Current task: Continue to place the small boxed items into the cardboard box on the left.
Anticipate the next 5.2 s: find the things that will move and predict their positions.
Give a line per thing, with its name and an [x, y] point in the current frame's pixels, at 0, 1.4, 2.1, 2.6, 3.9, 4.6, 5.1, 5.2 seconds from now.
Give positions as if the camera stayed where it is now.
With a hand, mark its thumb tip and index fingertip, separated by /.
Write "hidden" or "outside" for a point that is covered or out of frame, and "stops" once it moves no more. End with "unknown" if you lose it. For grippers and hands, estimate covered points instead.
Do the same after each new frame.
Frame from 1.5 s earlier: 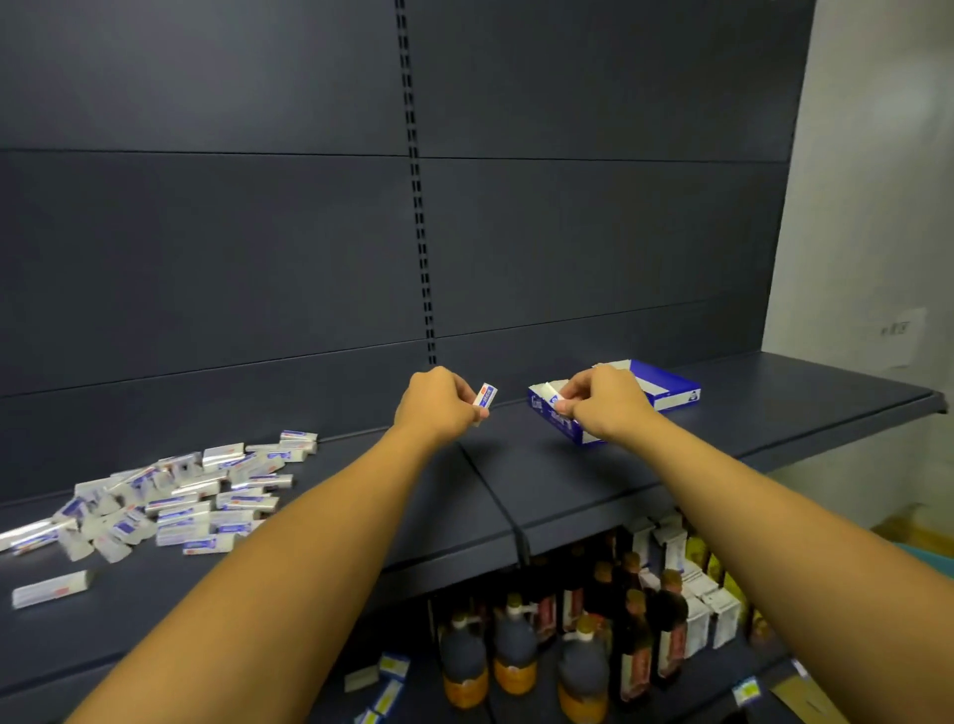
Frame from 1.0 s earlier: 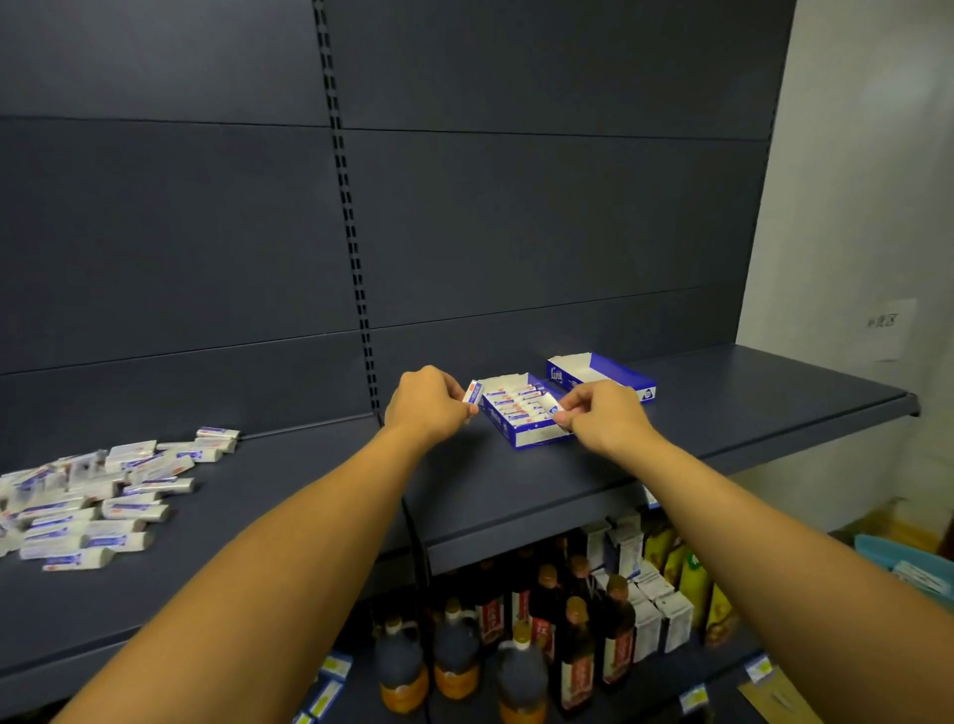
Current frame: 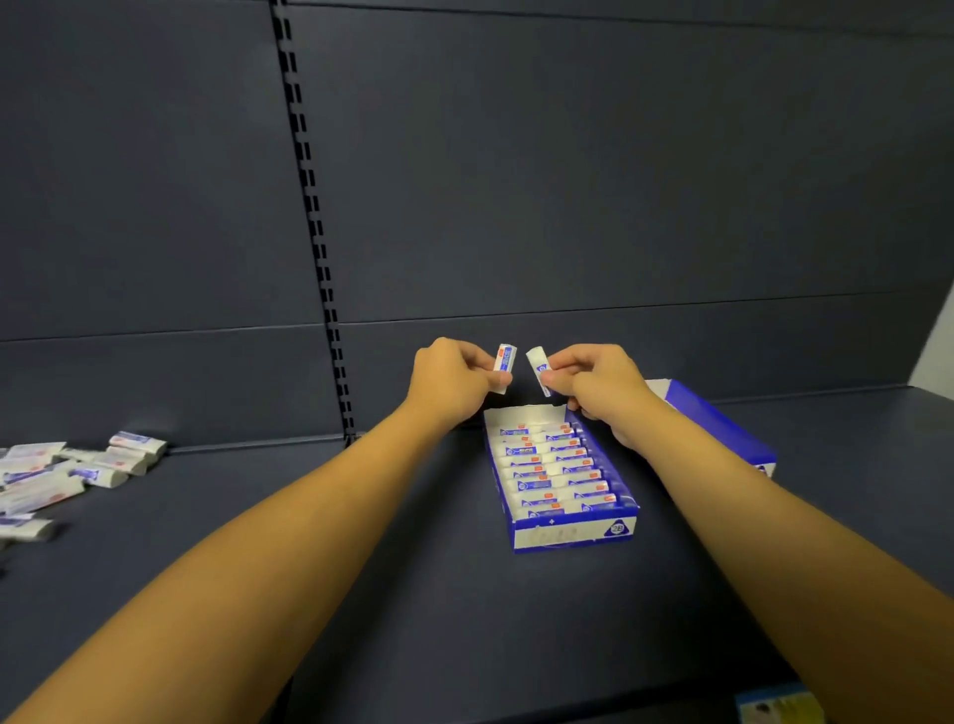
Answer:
white eraser with blue label: [504, 366] [467, 401] [473, 404] [473, 405] [469, 402] [472, 402] [507, 404] [512, 402]
white eraser with blue label: [540, 369] [526, 398] [524, 401] [518, 406] [500, 448] stops
left hand: [506, 376]/[500, 374] [475, 414]/[471, 419] [476, 417]/[474, 421] [477, 416]/[476, 418] [473, 412]/[471, 415] [477, 411]/[476, 413] [503, 414]/[507, 398] [485, 403]/[493, 393]
right hand: [544, 371]/[547, 365] [530, 415]/[524, 408] [526, 415]/[521, 408] [525, 416]/[510, 407] [503, 433]/[496, 435] [505, 414]/[498, 414] [517, 396]/[512, 386] [527, 392]/[524, 380]

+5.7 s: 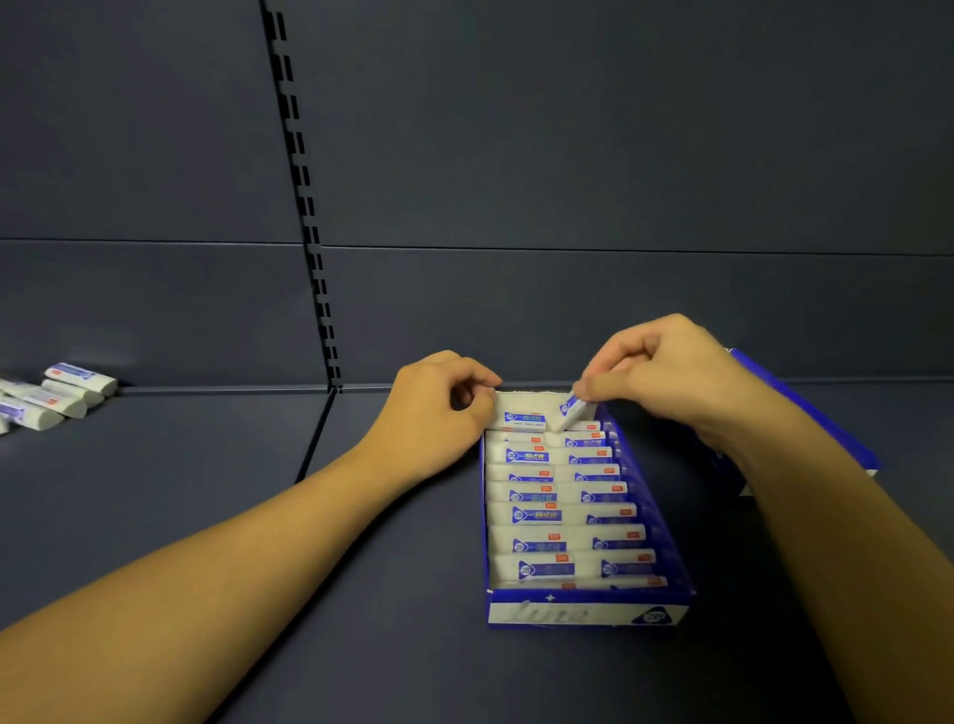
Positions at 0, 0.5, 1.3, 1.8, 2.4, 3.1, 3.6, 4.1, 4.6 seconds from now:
left hand: [482, 390]/[498, 385] [494, 398]/[503, 398] [491, 399]/[502, 397] [395, 380]/[403, 378] [112, 511]/[94, 515] outside outside outside outside
right hand: [572, 385]/[586, 385] [573, 390]/[584, 390] [572, 411]/[573, 410] [614, 375]/[596, 376] [488, 477]/[479, 449] outside outside outside outside

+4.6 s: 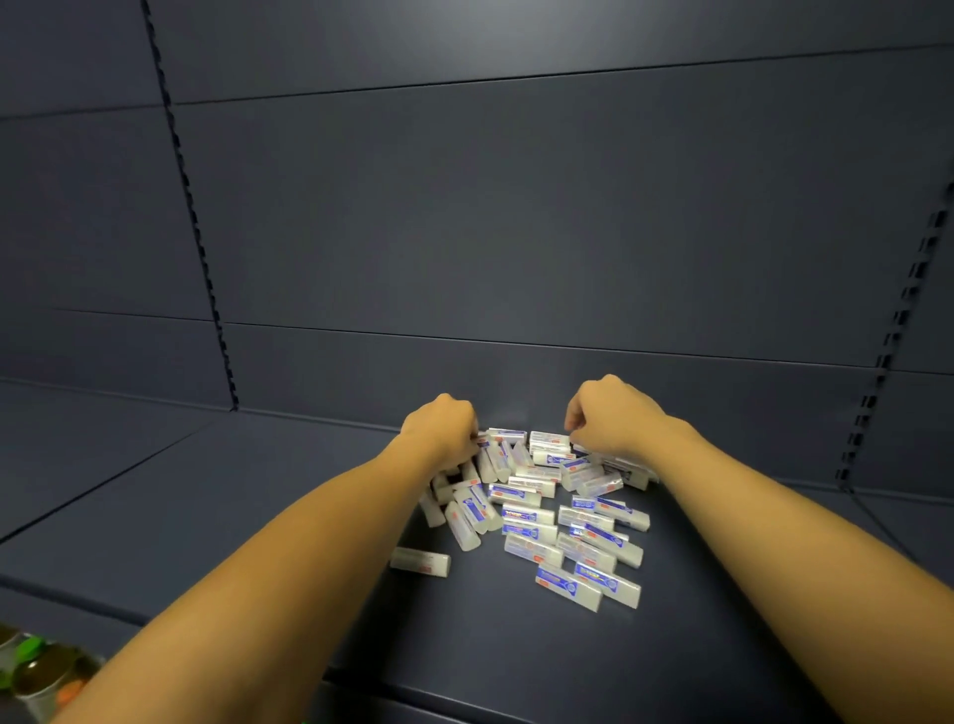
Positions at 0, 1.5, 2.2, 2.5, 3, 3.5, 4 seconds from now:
white eraser with blue label: hidden [487, 378] [771, 434] outside outside outside outside
white eraser with blue label: hidden [614, 359] outside outside outside outside outside
left hand: [471, 441]/[468, 441] [487, 382]/[478, 379] [767, 444]/[753, 436] outside outside outside outside
right hand: [582, 436]/[569, 434] [619, 357]/[620, 360] outside outside outside outside outside

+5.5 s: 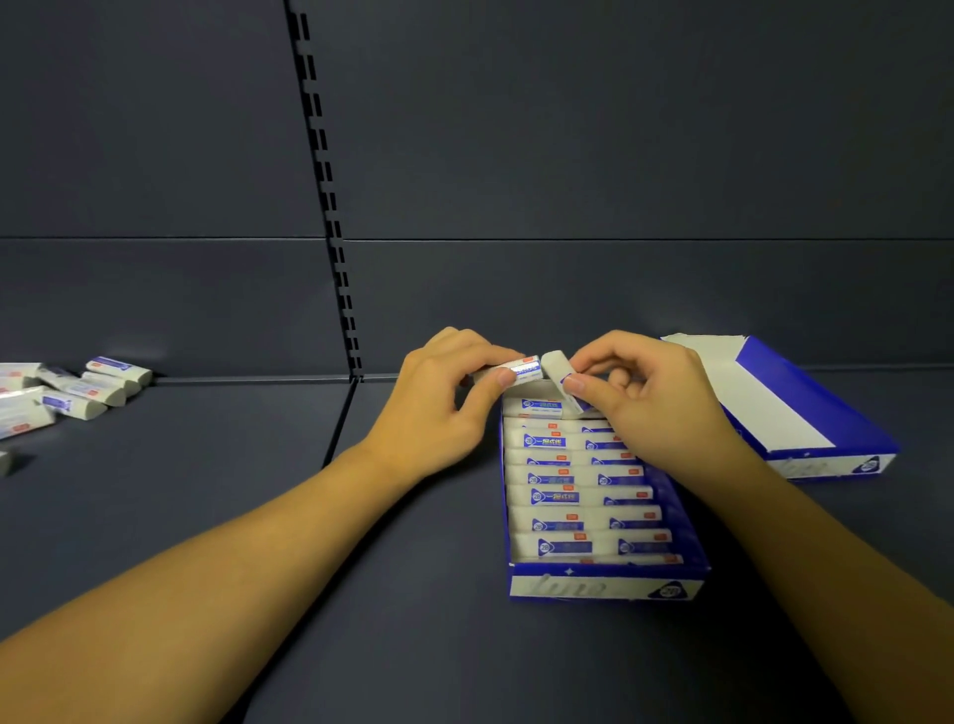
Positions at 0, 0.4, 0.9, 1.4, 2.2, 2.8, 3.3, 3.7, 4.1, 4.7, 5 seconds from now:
white eraser with blue label: [514, 370] [522, 372] [537, 385] [538, 422] stops
white eraser with blue label: [563, 381] [571, 379] [591, 369] [589, 367] [591, 366] [603, 344] [615, 338] [600, 398] [595, 422] stops
left hand: [503, 367]/[520, 358] [525, 379]/[526, 356] [542, 388]/[547, 366] [552, 417]/[553, 393] [545, 416]/[550, 398] [548, 400]/[536, 396] [496, 371]/[503, 378] [499, 382]/[508, 383] stops
right hand: [566, 373]/[574, 365] [573, 373]/[581, 364] [592, 360]/[597, 353] [594, 360]/[599, 350] [595, 356]/[604, 347] [616, 336]/[609, 321] [624, 338]/[605, 329] [598, 392]/[583, 382] [585, 418]/[590, 407] stops

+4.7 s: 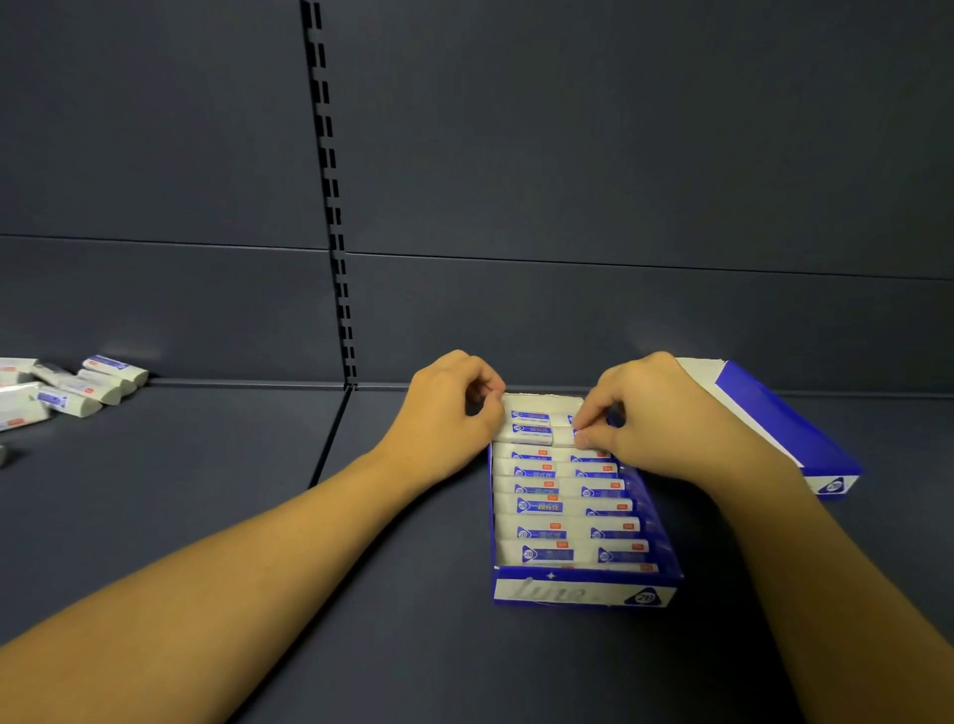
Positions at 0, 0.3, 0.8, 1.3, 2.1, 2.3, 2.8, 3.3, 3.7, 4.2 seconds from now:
left hand: [490, 395]/[499, 396] [491, 396]/[502, 397] [485, 382]/[497, 387] [367, 377]/[363, 376] outside outside outside outside outside outside
right hand: [569, 435]/[567, 425] [568, 435]/[573, 428] [580, 407]/[582, 412] [612, 382]/[611, 382] [213, 480]/[226, 453] [34, 510]/[50, 467] outside outside outside outside

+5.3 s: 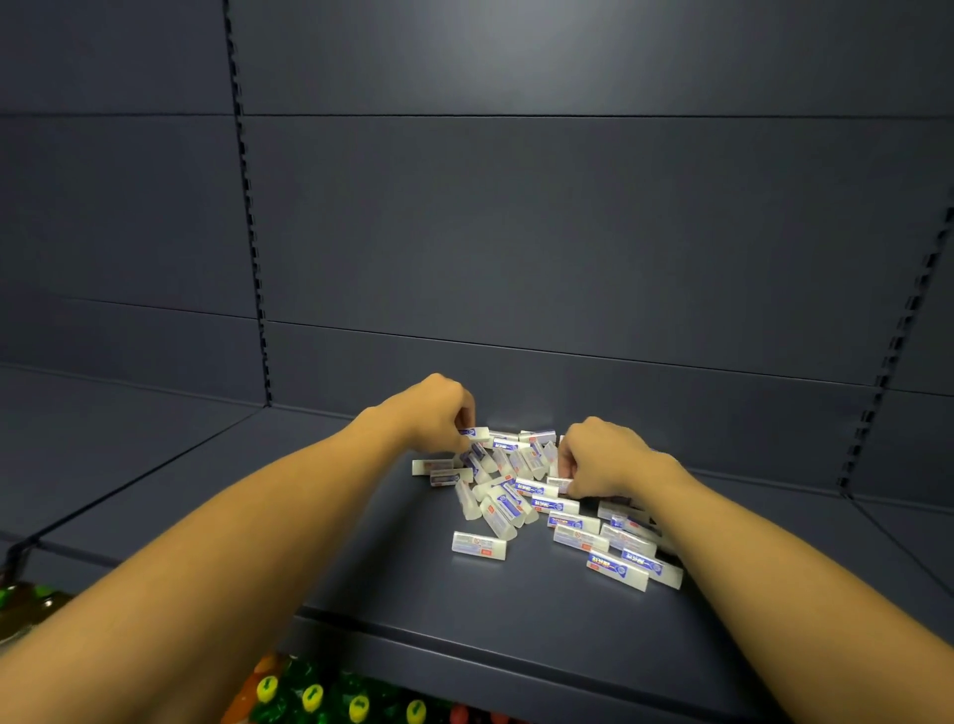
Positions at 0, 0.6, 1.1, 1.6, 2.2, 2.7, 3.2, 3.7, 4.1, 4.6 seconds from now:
white eraser with blue label: [471, 433] [550, 423] [706, 469] outside outside outside outside outside outside outside
white eraser with blue label: [566, 485] [629, 425] [821, 490] outside outside outside outside outside outside outside
left hand: [464, 444]/[467, 432] [540, 433]/[540, 426] [689, 480]/[695, 472] outside outside outside outside outside outside outside
right hand: [569, 488]/[569, 480] [633, 445]/[628, 427] [822, 513]/[823, 491] outside outside outside outside outside outside outside

